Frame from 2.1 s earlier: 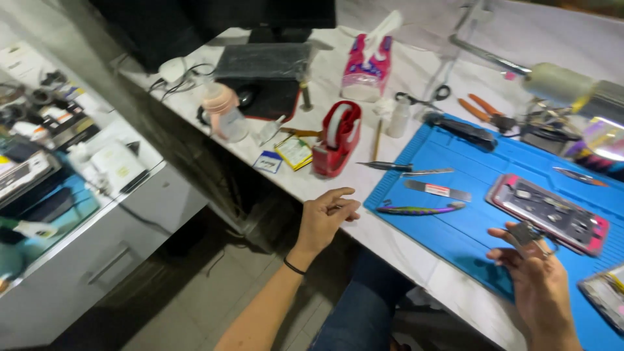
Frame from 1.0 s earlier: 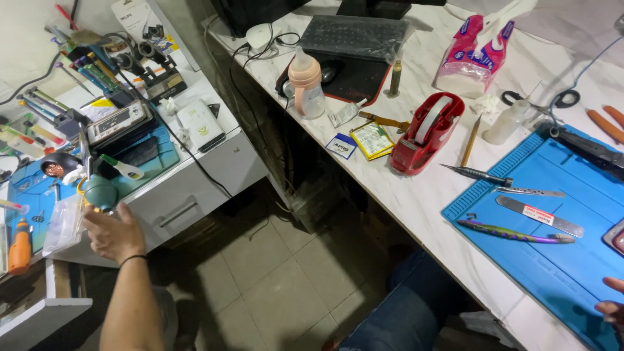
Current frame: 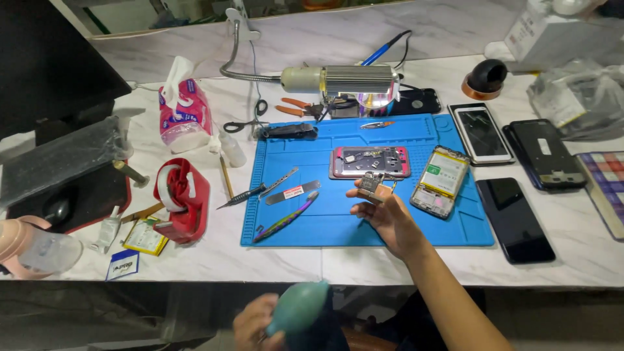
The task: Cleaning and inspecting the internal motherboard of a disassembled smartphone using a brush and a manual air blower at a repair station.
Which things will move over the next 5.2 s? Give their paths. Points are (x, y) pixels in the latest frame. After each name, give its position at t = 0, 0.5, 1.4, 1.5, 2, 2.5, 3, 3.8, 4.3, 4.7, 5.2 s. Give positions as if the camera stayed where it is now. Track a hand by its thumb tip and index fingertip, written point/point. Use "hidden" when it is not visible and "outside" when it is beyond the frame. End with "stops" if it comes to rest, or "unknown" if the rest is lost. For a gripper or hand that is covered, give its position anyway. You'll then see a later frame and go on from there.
green rubber air blower: (298, 308) (400, 241) (281, 187) (288, 174) (338, 145) (336, 144) (340, 145) (330, 152) (330, 153) (336, 153) (337, 153)
smartphone motherboard: (374, 189) (398, 180) (377, 191) (376, 194) (372, 189) (369, 182) (369, 182) (380, 171) (383, 175) (379, 179) (381, 181)
left hand: (300, 313)/(286, 302) (407, 257)/(414, 220) (232, 178)/(252, 159) (258, 181)/(266, 154) (304, 116)/(321, 138) (305, 121)/(329, 122) (313, 121)/(337, 130) (302, 128)/(318, 145) (302, 126)/(319, 145) (306, 126)/(325, 139) (304, 127)/(324, 139)
right hand: (392, 196)/(358, 183) (416, 186)/(379, 176) (402, 198)/(359, 186) (399, 201)/(357, 188) (386, 193)/(358, 182) (381, 189)/(358, 180) (379, 188)/(356, 178) (400, 177)/(363, 173) (400, 181)/(366, 175) (395, 184)/(363, 179) (401, 185)/(364, 180)

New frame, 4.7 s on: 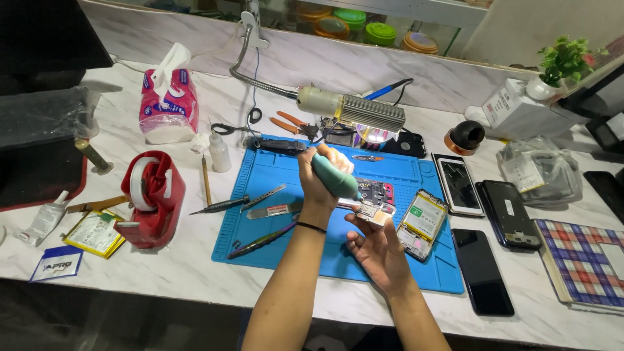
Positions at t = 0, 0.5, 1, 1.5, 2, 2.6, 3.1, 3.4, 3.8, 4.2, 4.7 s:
green rubber air blower: (335, 178) (336, 179) (342, 181) (352, 188) (340, 183) (329, 179) (326, 176) (346, 181) (357, 184) (342, 172) (340, 173)
left hand: (312, 146)/(330, 163) (310, 147)/(327, 162) (315, 148)/(331, 165) (330, 152)/(343, 172) (318, 148)/(333, 167) (308, 148)/(320, 166) (301, 148)/(314, 165) (318, 151)/(336, 169) (333, 155)/(357, 168) (314, 151)/(335, 163) (314, 151)/(335, 165)
right hand: (391, 220)/(356, 209) (394, 221)/(355, 210) (399, 220)/(357, 210) (401, 219)/(360, 212) (403, 217)/(363, 212) (404, 216)/(362, 208) (397, 218)/(357, 207) stops

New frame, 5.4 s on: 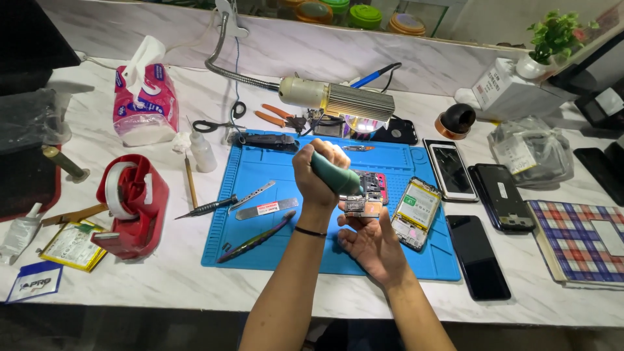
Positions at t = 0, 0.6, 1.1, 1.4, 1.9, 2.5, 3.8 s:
green rubber air blower: (336, 175) (326, 171) (324, 170) (330, 175) (345, 186) (332, 170) (339, 185)
smartphone motherboard: (364, 208) (363, 206) (370, 206) (372, 204) (380, 206) (373, 204) (361, 212)
left hand: (310, 145)/(327, 163) (299, 145)/(314, 163) (300, 141)/(319, 158) (308, 145)/(325, 163) (320, 151)/(335, 172) (313, 143)/(330, 158) (311, 154)/(326, 174)
right hand: (391, 207)/(341, 205) (390, 207)/(341, 205) (396, 208)/(347, 203) (398, 209)/(351, 202) (391, 212)/(362, 206) (381, 218)/(362, 202) (378, 215)/(350, 212)

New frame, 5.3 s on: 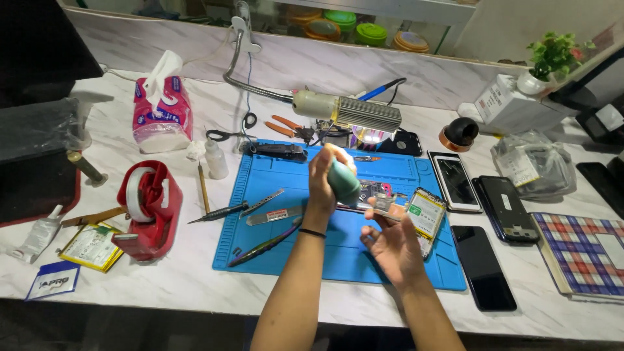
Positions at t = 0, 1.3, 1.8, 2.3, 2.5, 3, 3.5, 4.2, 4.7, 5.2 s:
green rubber air blower: (343, 182) (367, 200) (366, 210) (332, 174) (337, 181) (341, 183) (348, 192) (350, 187) (340, 180) (338, 178)
smartphone motherboard: (389, 208) (411, 188) (414, 208) (386, 207) (383, 212) (386, 214) (385, 212) (376, 217) stops
left hand: (330, 150)/(348, 167) (388, 184)/(386, 190) (393, 201)/(386, 209) (306, 149)/(332, 158) (309, 153)/(328, 168) (315, 152)/(334, 169) (330, 157)/(344, 179) (326, 158)/(347, 175) (312, 154)/(333, 169) (311, 153)/(333, 165)
right hand: (410, 216)/(374, 200) (444, 197)/(436, 178) (449, 217)/(402, 190) (403, 217)/(388, 199) (397, 222)/(390, 227) (400, 222)/(400, 241) (396, 222)/(394, 232) (390, 223)/(384, 231) (395, 221)/(365, 218) (408, 215)/(381, 239)

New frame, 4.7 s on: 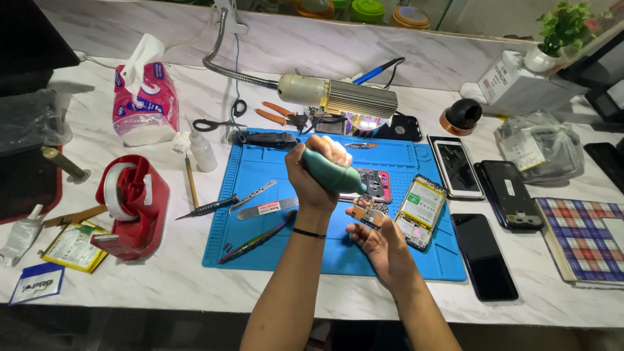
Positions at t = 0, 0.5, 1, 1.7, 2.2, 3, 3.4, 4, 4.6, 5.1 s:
green rubber air blower: (332, 174) (331, 171) (335, 173) (330, 176) (328, 174) (343, 185) (348, 189) (326, 177) (332, 179) (328, 174)
smartphone motherboard: (370, 214) (372, 213) (374, 213) (377, 210) (383, 211) (382, 208) (380, 210) (371, 214) stops
left hand: (302, 147)/(325, 162) (301, 145)/(325, 158) (306, 145)/(332, 157) (304, 147)/(321, 167) (306, 143)/(323, 163) (322, 150)/(333, 173) (326, 154)/(340, 175) (294, 148)/(312, 169) (302, 147)/(322, 169) (300, 146)/(318, 166)
right hand: (393, 216)/(361, 212) (406, 209)/(378, 234) (408, 209)/(373, 232) (412, 210)/(375, 228) (414, 211)/(373, 210) (403, 213)/(389, 229) (394, 216)/(385, 230) (398, 215)/(375, 229) (409, 210)/(367, 228) (410, 209)/(370, 226)

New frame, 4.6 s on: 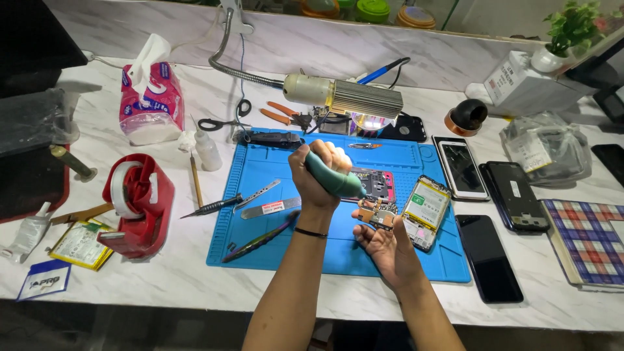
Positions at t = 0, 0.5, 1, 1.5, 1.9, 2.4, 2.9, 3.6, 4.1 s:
green rubber air blower: (334, 178) (330, 174) (329, 172) (340, 180) (348, 186) (351, 188) (336, 177) (331, 169) (367, 193)
smartphone motherboard: (376, 214) (378, 214) (382, 212) (386, 208) (388, 212) (387, 211) (371, 214) (364, 213) (366, 218)
left hand: (305, 146)/(325, 168) (303, 145)/(321, 165) (304, 142)/(324, 161) (324, 144)/(340, 167) (328, 149)/(342, 174) (332, 150)/(348, 172) (307, 147)/(328, 164) (306, 141)/(332, 151) (369, 165)/(370, 186)
right hand: (412, 209)/(370, 228) (413, 209)/(372, 226) (413, 208)/(390, 235) (416, 210)/(386, 216) (412, 215)/(389, 215) (410, 212)/(386, 232) (391, 220)/(360, 207) (352, 229)/(371, 194) (346, 227)/(375, 193)

